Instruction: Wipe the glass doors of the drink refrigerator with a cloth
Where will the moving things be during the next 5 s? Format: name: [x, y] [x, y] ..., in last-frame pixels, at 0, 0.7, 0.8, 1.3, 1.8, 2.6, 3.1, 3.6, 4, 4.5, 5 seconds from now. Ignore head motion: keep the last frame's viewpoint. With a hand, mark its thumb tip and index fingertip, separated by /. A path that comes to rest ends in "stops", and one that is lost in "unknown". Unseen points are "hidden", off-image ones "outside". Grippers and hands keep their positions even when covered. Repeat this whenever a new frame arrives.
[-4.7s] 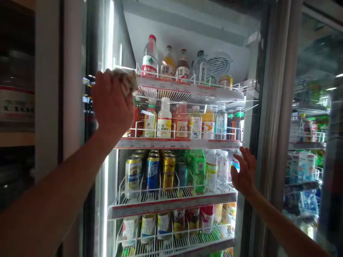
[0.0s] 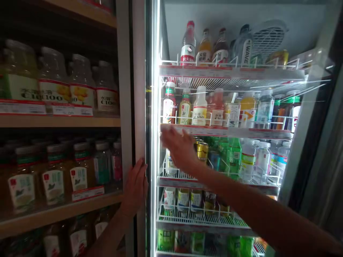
cream patterned cleaning cloth: [167, 133] [328, 125] [313, 135] [254, 171] [205, 151] [180, 164] [190, 163] [199, 162] [174, 143] [256, 137] [263, 148]
left hand: [143, 179]/[146, 166] [172, 169]/[174, 158] [174, 170]/[174, 157] [182, 189]/[182, 173] [172, 218]/[179, 198] [187, 186]/[181, 167] unknown
right hand: [175, 152]/[164, 143] [303, 152]/[301, 133] unknown

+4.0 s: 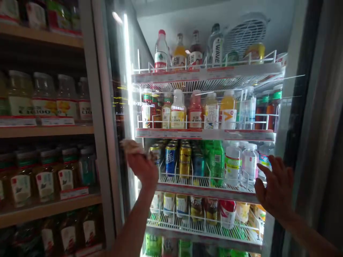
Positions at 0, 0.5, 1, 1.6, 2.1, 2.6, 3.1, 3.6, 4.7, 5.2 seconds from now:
cream patterned cleaning cloth: [133, 148] [221, 142] [225, 154] [185, 106] [204, 140] [222, 174] [203, 163] [253, 102] [166, 49] [122, 133]
left hand: [160, 159]/[161, 148] [206, 149]/[209, 137] [201, 140]/[209, 129] [201, 139]/[202, 121] unknown
right hand: [255, 177]/[258, 164] [257, 178]/[255, 165] [256, 178]/[252, 164] [258, 181]/[255, 161] outside/[340, 229] [249, 207]/[245, 183] [195, 183]/[199, 161] [234, 132]/[229, 116] [165, 80]/[160, 68] [130, 126]/[119, 121]

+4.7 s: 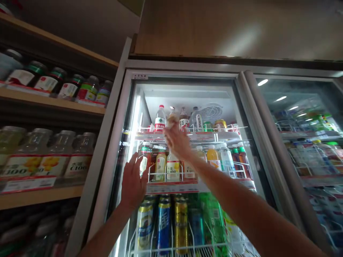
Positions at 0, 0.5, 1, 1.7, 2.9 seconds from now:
cream patterned cleaning cloth: [172, 124] [123, 194] [199, 145] [254, 190] outside
left hand: [145, 171]/[142, 156] [108, 181]/[107, 168] [136, 205]/[136, 187] [142, 209]/[137, 188] outside
right hand: [171, 142]/[166, 133] [134, 185]/[122, 179] [193, 175]/[185, 163] [255, 212]/[243, 194] outside

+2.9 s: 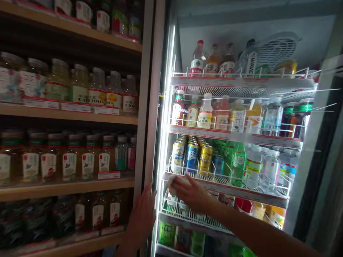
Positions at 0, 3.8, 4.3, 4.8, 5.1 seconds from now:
cream patterned cleaning cloth: [174, 183] [195, 164] [160, 172] [169, 230] [191, 228]
right hand: [181, 188]/[168, 180] [198, 186]/[188, 177] [170, 190]/[158, 181] [175, 233]/[164, 227] [201, 227]/[188, 220]

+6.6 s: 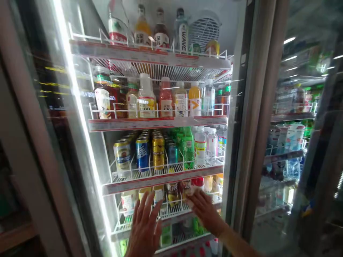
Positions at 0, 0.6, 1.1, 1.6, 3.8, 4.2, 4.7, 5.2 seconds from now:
cream patterned cleaning cloth: [192, 195] [168, 217] [151, 250] outside [128, 238] [90, 246] [118, 85] [232, 78]
left hand: [153, 217]/[160, 202] [159, 220]/[164, 214] [132, 245]/[130, 248] outside outside/[81, 223] outside/[30, 253] [51, 139]/[49, 112] [99, 116]/[80, 88]
right hand: [202, 194]/[192, 187] [174, 202]/[172, 194] [183, 213]/[180, 207] [183, 232]/outside [123, 245]/[104, 238] [88, 247]/[66, 248] [114, 120]/[101, 107] [203, 101]/[196, 89]

